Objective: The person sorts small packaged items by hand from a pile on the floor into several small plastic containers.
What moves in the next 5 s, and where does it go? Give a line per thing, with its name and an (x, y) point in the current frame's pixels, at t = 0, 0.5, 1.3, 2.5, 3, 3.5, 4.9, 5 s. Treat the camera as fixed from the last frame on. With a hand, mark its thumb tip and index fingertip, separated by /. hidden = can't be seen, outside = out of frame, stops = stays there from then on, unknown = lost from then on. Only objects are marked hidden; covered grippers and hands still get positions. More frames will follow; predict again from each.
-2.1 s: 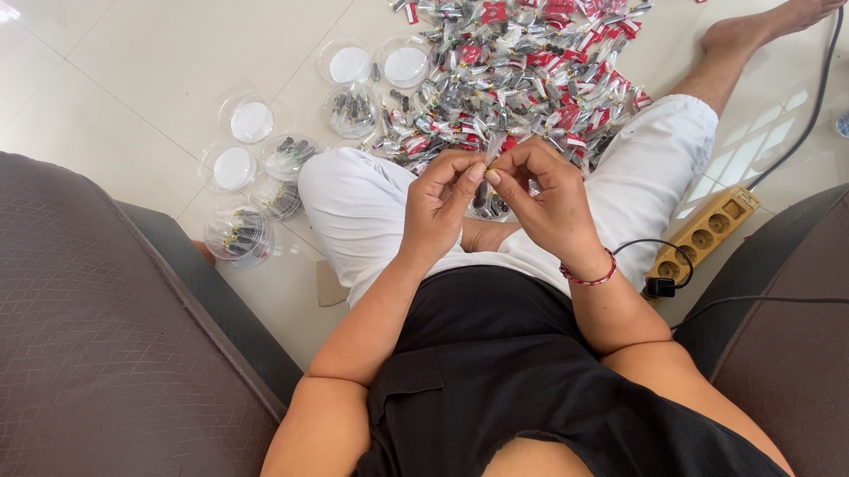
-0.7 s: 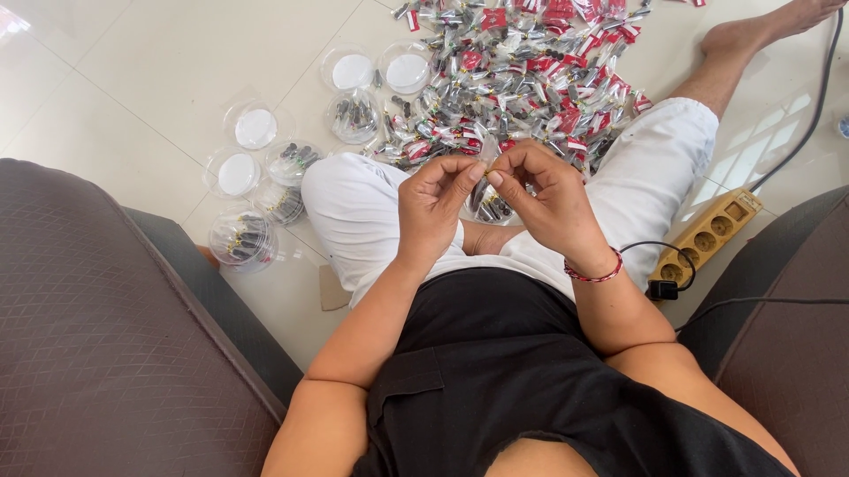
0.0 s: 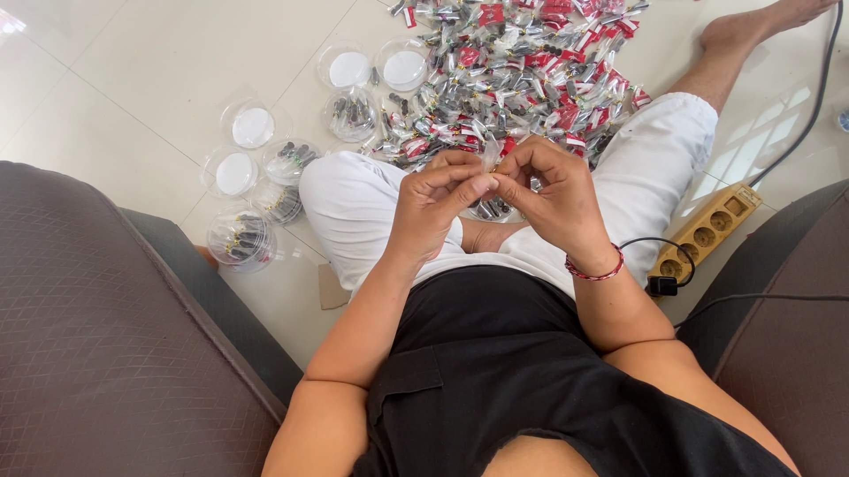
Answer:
small clear packet with dark contents and gold tie: (488, 167) (485, 172) (489, 173) (489, 174) (488, 214) (462, 167) (443, 196) (444, 200)
left hand: (487, 183)/(485, 169) (478, 171)/(478, 165) (478, 174)/(484, 163) (483, 178)/(480, 171) (493, 217)/(490, 187) (463, 165)/(464, 158) (444, 188)/(442, 193) (441, 188)/(441, 193)
right hand: (489, 179)/(500, 177) (492, 172)/(495, 177) (494, 173)/(498, 178) (498, 172)/(501, 183) (486, 216)/(498, 207) (464, 164)/(471, 165) (433, 230)/(426, 211) (430, 209)/(424, 196)

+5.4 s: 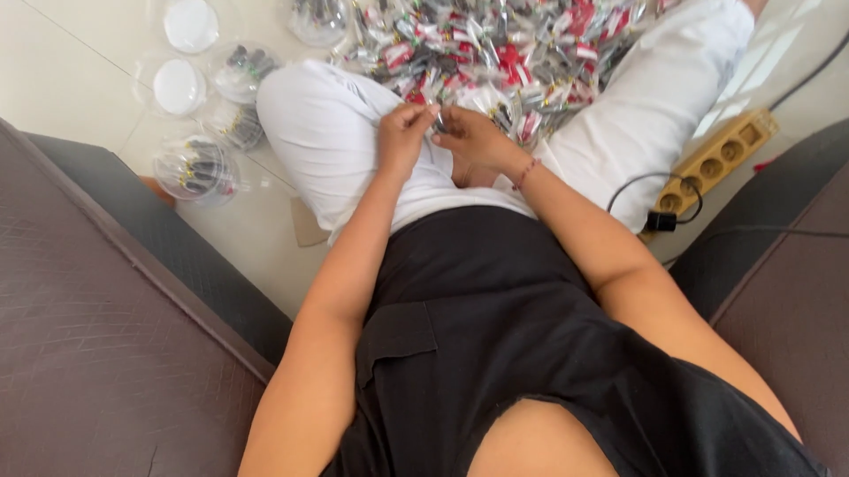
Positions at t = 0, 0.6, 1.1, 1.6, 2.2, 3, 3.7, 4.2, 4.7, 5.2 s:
small clear packet with dark contents and gold tie: (436, 121) (435, 108) (433, 108) (437, 109) (438, 106) (349, 48) hidden hidden hidden hidden
pile of small clear and red packets: (491, 44) (491, 44) (491, 44) (491, 44) (491, 44) (491, 44) (491, 44) (509, 26) (508, 41) (506, 35)
left hand: (436, 107)/(436, 109) (431, 109)/(430, 99) (429, 107)/(429, 97) (431, 109)/(431, 98) (431, 112)/(433, 102) (351, 68)/(350, 55) outside (412, 24)/(414, 30) (431, 51)/(420, 1) (416, 35)/(413, 13)
right hand: (433, 138)/(438, 126) (505, 96)/(506, 87) (504, 109)/(504, 106) (502, 105)/(499, 106) (502, 101)/(499, 107) (552, 77)/(553, 71) (555, 92)/(553, 81) outside (473, 32)/outside outside

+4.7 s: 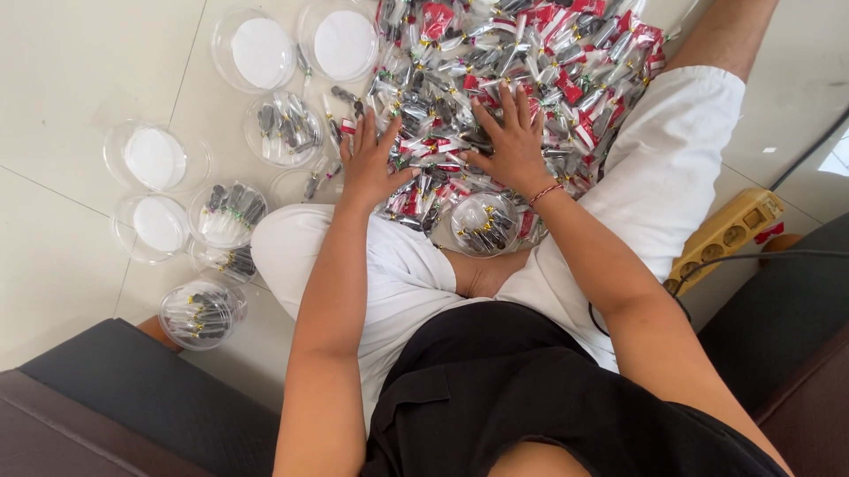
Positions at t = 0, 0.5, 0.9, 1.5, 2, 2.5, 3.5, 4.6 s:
small clear packet with dark contents: hidden hidden hidden hidden hidden hidden (574, 88) (461, 184)
gold twist tie: hidden hidden hidden hidden hidden hidden (578, 76) (460, 184)
left hand: (416, 169)/(398, 117) (399, 159)/(392, 131) (402, 157)/(381, 116) (402, 171)/(378, 127) (402, 170)/(379, 128) (401, 161)/(380, 123) (398, 160)/(379, 124) (468, 196)/(467, 168)
right hand: (459, 154)/(472, 100) (539, 116)/(558, 89) (496, 136)/(540, 78) (473, 161)/(489, 113) (473, 153)/(492, 113) (585, 40)/(573, 27) (577, 86)/(576, 79) (460, 189)/(463, 184)

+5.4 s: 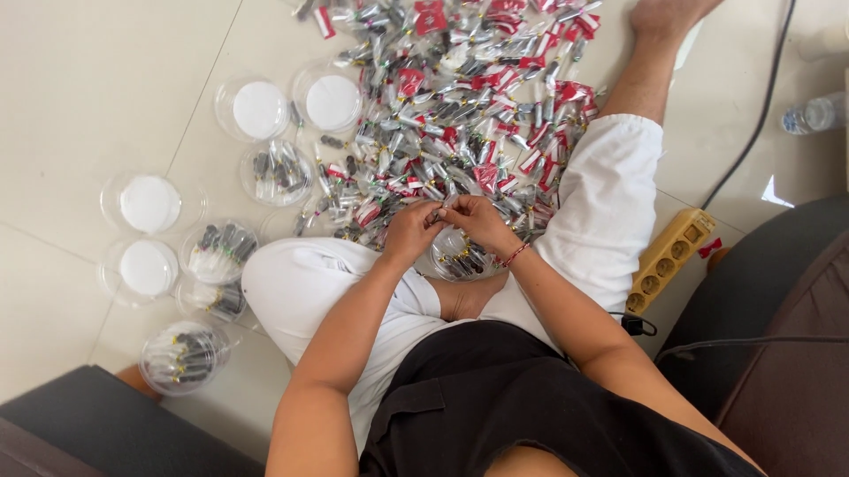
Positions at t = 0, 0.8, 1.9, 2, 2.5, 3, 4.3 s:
small clear packet with dark contents: (439, 213) (441, 224) (437, 263) (440, 260) (447, 260) (455, 269) (453, 275)
gold twist tie: (442, 211) (446, 223) (444, 264) (447, 263) (450, 266) (460, 271) (462, 273)
left hand: (445, 222)/(443, 205) (444, 242)/(441, 216) (443, 270)/(434, 242) (443, 269)/(435, 243) (446, 273)/(441, 241) (447, 279)/(457, 263) (462, 276)/(452, 273)
right hand: (439, 212)/(446, 217) (445, 230)/(449, 234) (447, 276)/(446, 270) (449, 275)/(447, 271) (445, 283)/(447, 281) (457, 278)/(455, 284) (461, 288)/(465, 287)

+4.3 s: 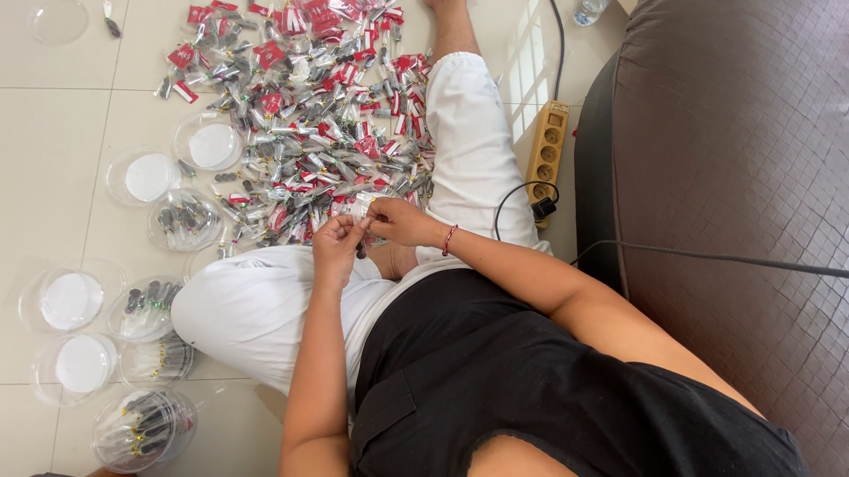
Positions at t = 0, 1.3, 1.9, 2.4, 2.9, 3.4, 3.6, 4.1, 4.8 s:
small clear packet with dark contents: (361, 221) (356, 215) (343, 222) (338, 232) (349, 224) (371, 230) (360, 229) hidden hidden
gold twist tie: (367, 216) (371, 215) (375, 195) (369, 209) (390, 198) (381, 206) (371, 195) (352, 213) (379, 165)
left hand: (368, 218)/(361, 223) (368, 220)/(352, 224) (344, 218)/(353, 216) (352, 218)/(344, 230) (344, 220)/(350, 212) (373, 226)/(375, 221) (360, 219)/(363, 219) (356, 221)/(359, 217) (384, 186)/(383, 179)
right hand: (371, 227)/(376, 227) (373, 225)/(377, 224) (379, 215)/(386, 212) (376, 206)/(380, 201) (393, 199)/(398, 198) (389, 204)/(389, 203) (379, 184)/(377, 186) (355, 212)/(356, 213) (386, 146)/(389, 145)

